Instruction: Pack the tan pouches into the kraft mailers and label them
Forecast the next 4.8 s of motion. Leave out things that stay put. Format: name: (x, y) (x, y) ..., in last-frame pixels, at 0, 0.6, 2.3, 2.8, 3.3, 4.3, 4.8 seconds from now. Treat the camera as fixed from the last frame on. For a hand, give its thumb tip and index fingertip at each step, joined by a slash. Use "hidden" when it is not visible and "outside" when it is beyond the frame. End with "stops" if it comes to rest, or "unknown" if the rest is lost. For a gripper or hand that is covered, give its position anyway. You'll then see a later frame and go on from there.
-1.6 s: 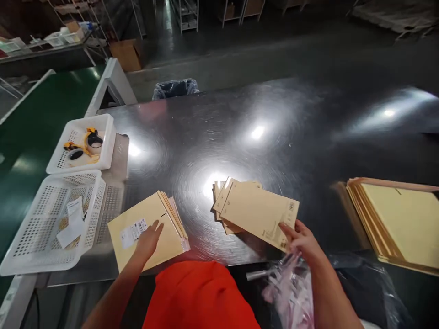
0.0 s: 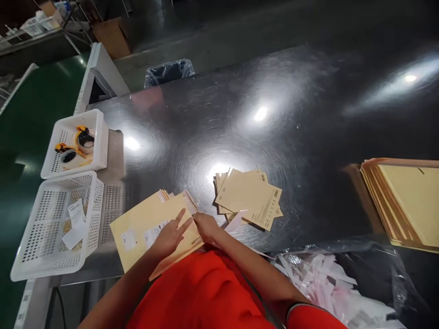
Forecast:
tan pouch: (248, 197) (248, 197) (248, 197) (248, 197) (243, 205) (203, 223) (183, 232)
labeled kraft mailer: (128, 236) (128, 236) (128, 236) (128, 236) (128, 236) (154, 240) (160, 255)
bunch of pink adhesive liner strips: (233, 224) hidden (234, 236) (265, 239) (268, 244) (200, 245) (211, 242)
left hand: (181, 236)/(191, 223) (166, 247)/(173, 225) (173, 238)/(169, 222) unknown

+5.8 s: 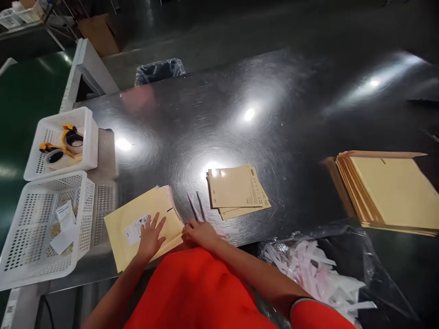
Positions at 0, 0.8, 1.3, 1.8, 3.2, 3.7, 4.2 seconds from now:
tan pouch: (235, 187) (235, 187) (235, 187) (235, 187) (235, 187) (235, 187) (250, 194)
labeled kraft mailer: (129, 226) (129, 226) (129, 226) (129, 226) (129, 226) (142, 235) (143, 230)
bunch of pink adhesive liner strips: (197, 212) (257, 158) (205, 198) (193, 194) hidden hidden hidden
left hand: (161, 236)/(166, 219) (159, 243)/(166, 225) (168, 236)/(173, 213) (167, 231)/(165, 209) unknown
right hand: (191, 233)/(188, 227) (253, 161)/(242, 164) (184, 208)/(187, 208) (166, 211)/(168, 210) unknown

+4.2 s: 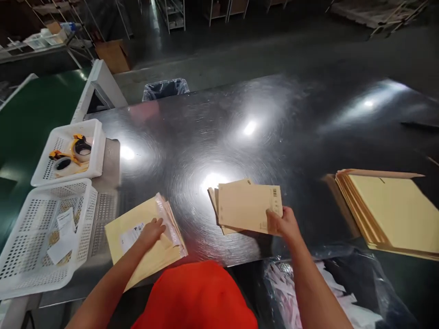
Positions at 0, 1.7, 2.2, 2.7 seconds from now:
labeled kraft mailer: (143, 240) (161, 234) stops
left hand: (157, 235)/(164, 233) (168, 245)/(175, 224) (162, 254)/(166, 229) (162, 254)/(166, 229)
right hand: (265, 207)/(269, 205) (190, 234)/(186, 235) (202, 229)/(201, 229) (205, 230)/(204, 230)

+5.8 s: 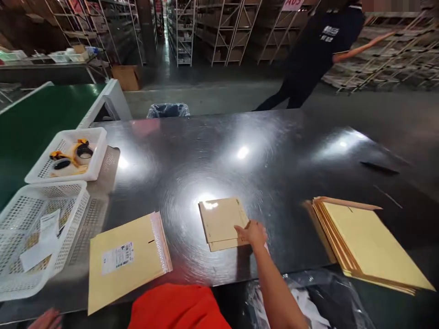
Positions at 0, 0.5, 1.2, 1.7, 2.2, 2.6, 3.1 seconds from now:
tan pouch: (224, 219) (183, 221) (174, 235) hidden hidden hidden hidden
labeled kraft mailer: (127, 259) (113, 245) (124, 235) (137, 224) (142, 237) (143, 236) (146, 236)
pink adhesive liner strip: (267, 249) (214, 276) (216, 271) (217, 249) (229, 236) (221, 239) hidden
pink adhesive liner strip: hidden hidden hidden hidden (175, 230) (174, 228) (251, 200)
right hand: (238, 226)/(248, 224) (199, 230)/(199, 225) (185, 234)/(179, 231) (176, 244)/(173, 242) (194, 231)/(191, 232) (187, 260)/(181, 253) (273, 197)/(263, 195)

